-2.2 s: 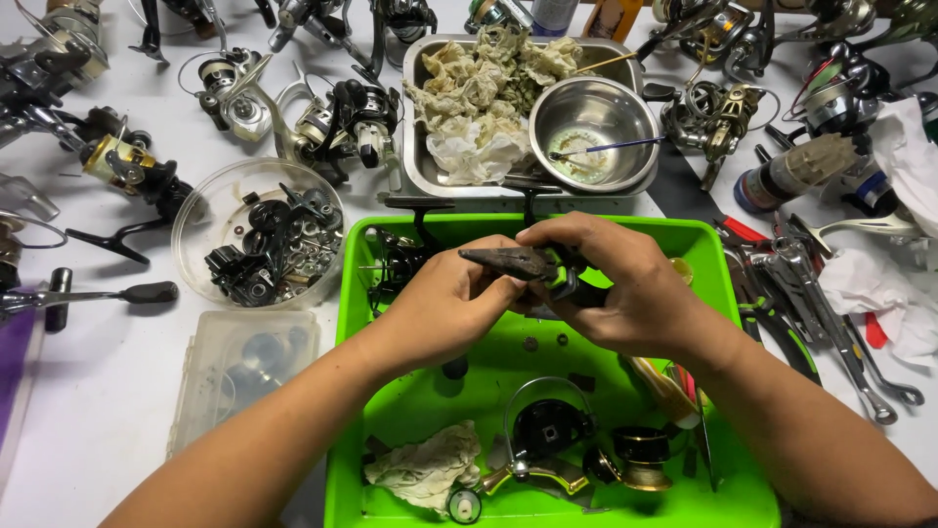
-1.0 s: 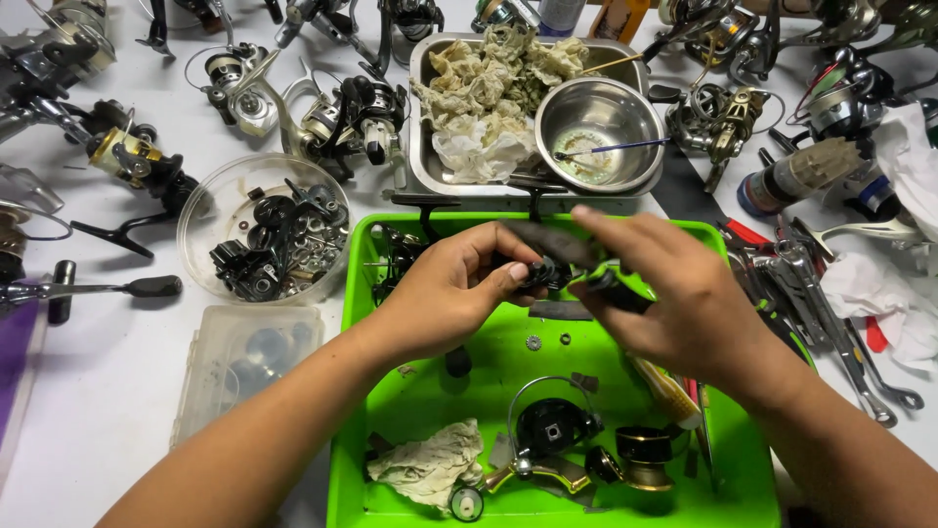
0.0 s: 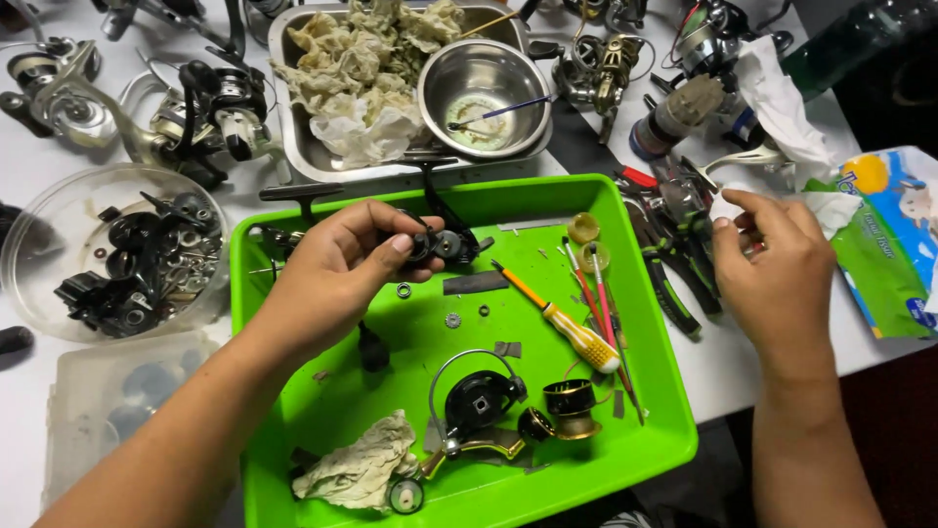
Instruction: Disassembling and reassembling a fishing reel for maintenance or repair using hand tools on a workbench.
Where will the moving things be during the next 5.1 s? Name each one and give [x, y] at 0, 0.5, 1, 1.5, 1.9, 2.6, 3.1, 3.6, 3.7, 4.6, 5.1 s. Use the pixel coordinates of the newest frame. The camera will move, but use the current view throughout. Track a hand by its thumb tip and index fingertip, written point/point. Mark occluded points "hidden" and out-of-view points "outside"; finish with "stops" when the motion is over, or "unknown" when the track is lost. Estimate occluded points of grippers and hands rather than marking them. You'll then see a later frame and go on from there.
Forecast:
black reel side cover: [422, 246] [422, 251] [426, 273] [357, 191] [333, 181] [334, 185] [336, 188] [394, 207] [401, 214] [418, 237] [417, 237]
small metal ball bearing: [405, 290] [405, 290] [405, 290] [405, 290] [402, 291] [462, 116] [477, 103] stops
left hand: [407, 239]/[417, 239] [413, 241]/[422, 242] [426, 259]/[435, 257] [360, 196]/[356, 151] [336, 182]/[327, 138] [335, 187]/[329, 141] [334, 190]/[331, 144] [392, 240]/[382, 147] [399, 248]/[391, 156] [419, 263]/[427, 179] [421, 264]/[432, 195]
right hand: [729, 222]/[728, 192] [691, 216]/[688, 206] [429, 266]/[420, 249] [426, 307]/[424, 302] [416, 295]/[422, 285] [466, 118]/[464, 112] [491, 29]/[494, 29] [456, 202]/[453, 180] [445, 225]/[437, 199] [441, 261]/[425, 208] [511, 166]/[489, 138]

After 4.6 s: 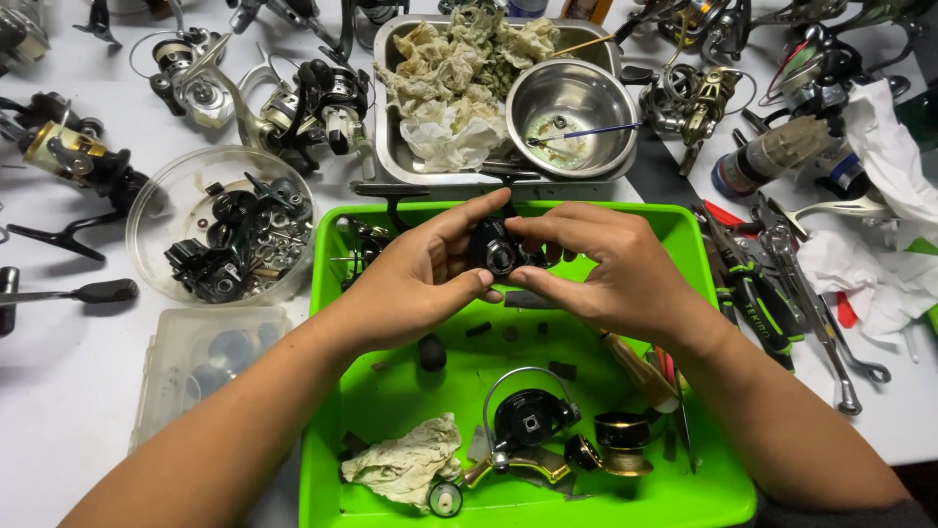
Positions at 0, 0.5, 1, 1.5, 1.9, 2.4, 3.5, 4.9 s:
black reel side cover: [495, 249] [495, 250] [513, 223] [535, 46] [520, 56] [519, 82] [524, 87] [542, 101]
thin blue brush: [583, 132] [583, 132] [583, 132] [583, 132] [578, 129] [594, 100] [608, 92] [604, 87]
left hand: [493, 276]/[510, 194] [497, 277]/[515, 210] [520, 241]/[528, 193] [532, 81]/[551, 0] [510, 93]/[527, 12] [510, 104]/[523, 37] [504, 85]/[530, 41] [526, 100]/[547, 64]
right hand: [515, 277]/[508, 223] [602, 192]/[586, 162] [617, 171]/[623, 147] [639, 151]/[652, 111] [610, 142]/[613, 125] [618, 110]/[622, 101] [656, 80]/[655, 46] [615, 91]/[623, 97]

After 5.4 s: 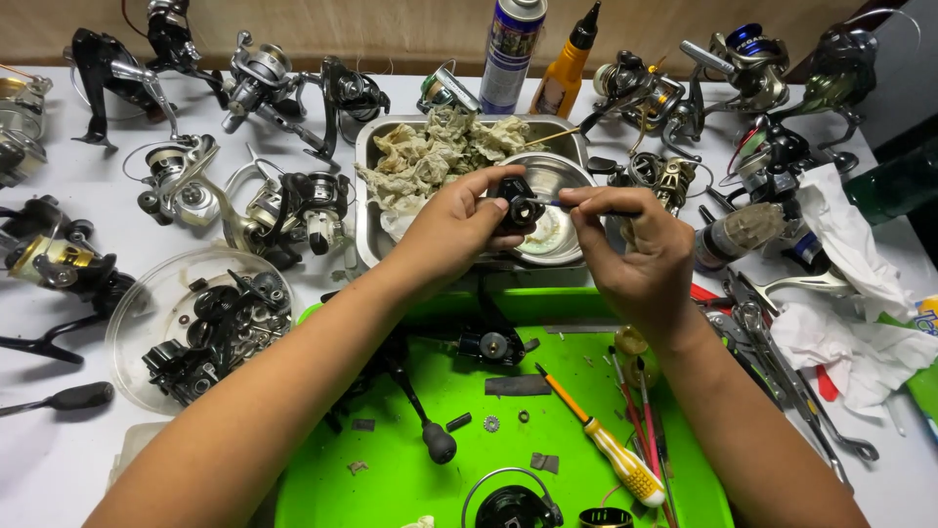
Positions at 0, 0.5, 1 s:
black reel side cover: [517, 204] [498, 185] [497, 186]
thin blue brush: [566, 204] [583, 187] [571, 203]
left hand: [502, 203]/[524, 168] [480, 200]/[493, 154] [479, 202]/[493, 155]
right hand: [570, 209]/[579, 214] [592, 185]/[592, 180] [588, 206]/[584, 197]

